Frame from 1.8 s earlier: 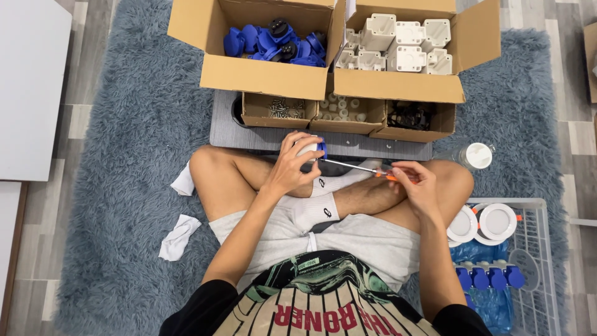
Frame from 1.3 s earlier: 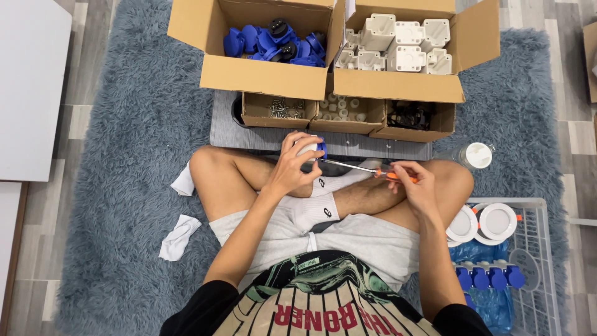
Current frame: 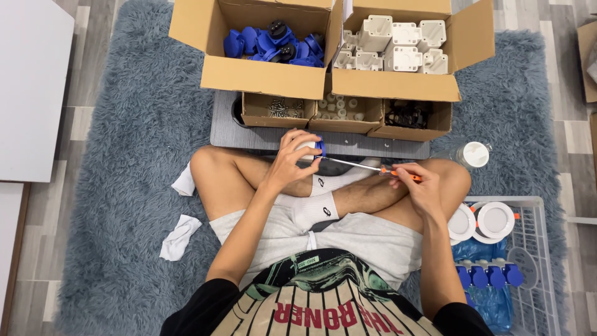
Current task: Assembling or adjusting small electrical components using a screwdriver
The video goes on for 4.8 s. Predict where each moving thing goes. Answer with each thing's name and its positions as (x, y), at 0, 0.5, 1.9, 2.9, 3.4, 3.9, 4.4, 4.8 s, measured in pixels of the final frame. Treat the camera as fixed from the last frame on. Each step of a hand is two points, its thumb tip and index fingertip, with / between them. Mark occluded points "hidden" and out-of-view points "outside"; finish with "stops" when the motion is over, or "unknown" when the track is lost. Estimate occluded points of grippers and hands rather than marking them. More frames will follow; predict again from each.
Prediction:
orange-handled screwdriver: (378, 169) (378, 173) (364, 216) stops
left hand: (319, 158)/(321, 152) (314, 154)/(318, 152) (332, 192)/(331, 193) (336, 201)/(335, 201) stops
right hand: (398, 169)/(394, 166) (400, 174)/(394, 170) (483, 175)/(466, 176) (484, 171)/(467, 169) (480, 167)/(468, 169) (484, 170)/(464, 169) (481, 166)/(463, 170) (452, 164)/(459, 165)

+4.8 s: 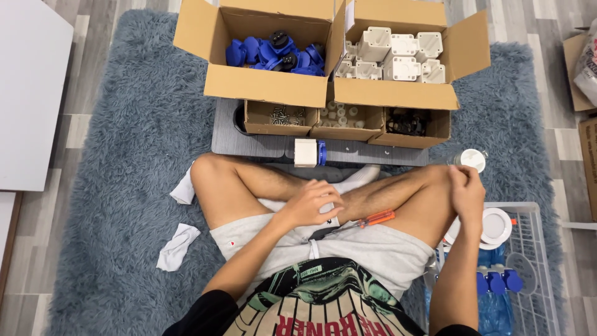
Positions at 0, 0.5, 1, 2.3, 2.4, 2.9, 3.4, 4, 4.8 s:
blue socket cover with black insert: (322, 153) (323, 151) (320, 153) (328, 188) (329, 190) (327, 189) (300, 186) (299, 186) (289, 181)
left hand: (340, 207)/(340, 204) (321, 167)/(331, 145) (318, 167)/(327, 143) (341, 203)/(329, 185) (340, 206)/(327, 187) (337, 202)/(324, 188) (310, 194)/(294, 179) (285, 179)/(300, 171) (273, 173)/(289, 164)
right hand: (452, 169)/(459, 169) (375, 193)/(381, 189) (343, 191)/(342, 189) (342, 180)/(338, 168) (339, 181)/(332, 171) (352, 175)/(344, 174) (440, 121)/(435, 116) (349, 234)/(348, 225) (376, 233)/(371, 221)

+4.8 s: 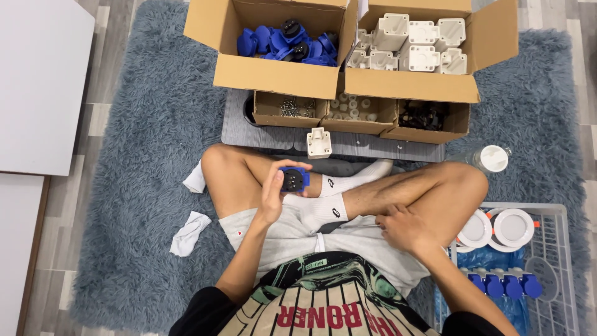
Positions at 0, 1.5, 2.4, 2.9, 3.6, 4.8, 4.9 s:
orange-handled screwdriver: hidden (350, 208) (343, 212) stops
blue socket cover with black insert: (294, 179) (286, 182) (285, 179) stops
left hand: (277, 171)/(294, 162) (297, 173)/(296, 177) (296, 168)/(296, 176) (293, 167)/(294, 175) (290, 165)/(292, 174) (293, 164)/(294, 172) (295, 165)/(294, 173)
right hand: (384, 234)/(380, 222) (355, 220)/(354, 207) (343, 221)/(342, 211) (340, 221)/(337, 213) (340, 218)/(340, 207) stops

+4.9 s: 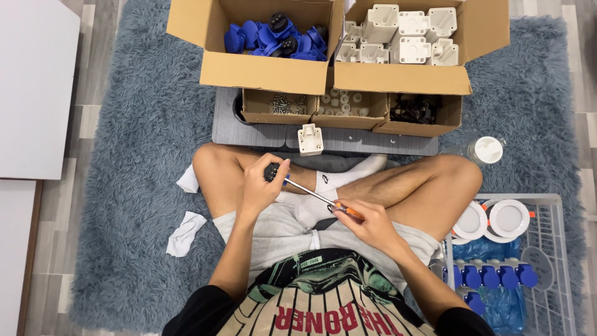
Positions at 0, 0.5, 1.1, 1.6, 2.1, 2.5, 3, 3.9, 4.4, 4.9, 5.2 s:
orange-handled screwdriver: (336, 205) (331, 214) (334, 211) (334, 213) (332, 212) (333, 211) (328, 215) (329, 212) (328, 217) (361, 221) (361, 217)
blue socket cover with black insert: (274, 173) (277, 173) (277, 173) (277, 173) (271, 170) (275, 171) (272, 171) (272, 171) (273, 171) (273, 167) (296, 176)
left hand: (287, 161)/(286, 170) (291, 161)/(289, 171) (292, 160)/(289, 170) (292, 161)/(290, 171) (283, 157)/(283, 166) (288, 160)/(286, 168) (284, 157)/(284, 170) (283, 158)/(284, 171) (284, 159)/(285, 169) (291, 174)/(279, 153) (313, 185)/(306, 165)
right hand: (338, 215)/(335, 205) (338, 213)/(330, 217) (337, 215)/(329, 215) (337, 217)/(329, 217) (337, 215)/(327, 216) (334, 219)/(331, 209) (333, 219)/(326, 217) (330, 222)/(327, 213) (332, 222)/(326, 226) (368, 225)/(365, 217) (359, 219)/(359, 212)

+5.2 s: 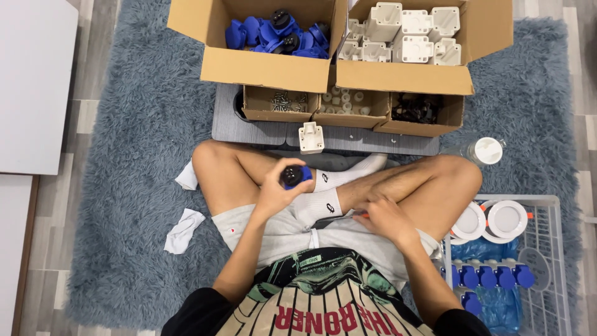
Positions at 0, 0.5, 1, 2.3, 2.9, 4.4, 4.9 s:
orange-handled screwdriver: (359, 216) (371, 213) stops
blue socket cover with black insert: (295, 175) (316, 192) (316, 198) (315, 188) (319, 189) stops
left hand: (311, 184)/(305, 164) (311, 176)/(329, 183) (305, 177)/(324, 191) (317, 195)/(322, 176) (325, 208)/(321, 173) (320, 198)/(322, 176) (322, 202)/(321, 174)
right hand: (357, 218)/(357, 211) (310, 206)/(315, 175) (323, 209)/(322, 187) (317, 204)/(327, 177) (325, 199)/(328, 177) (331, 197)/(329, 177) (330, 197)/(330, 179)

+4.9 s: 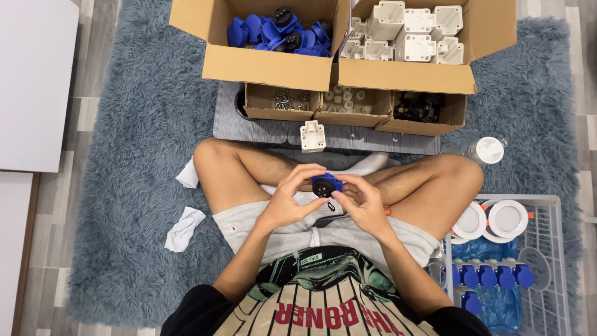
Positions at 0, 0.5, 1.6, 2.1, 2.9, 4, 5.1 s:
left hand: (327, 200)/(326, 171) (326, 198)/(327, 177) (326, 201)/(325, 170) (325, 198)/(325, 175) (323, 194)/(325, 173) (326, 201)/(325, 172) (316, 186)/(325, 170)
right hand: (334, 195)/(335, 177) (336, 193)/(335, 170) (333, 195)/(334, 172) (333, 196)/(333, 171) (331, 197)/(333, 172) (337, 192)/(335, 175) (339, 190)/(358, 200)

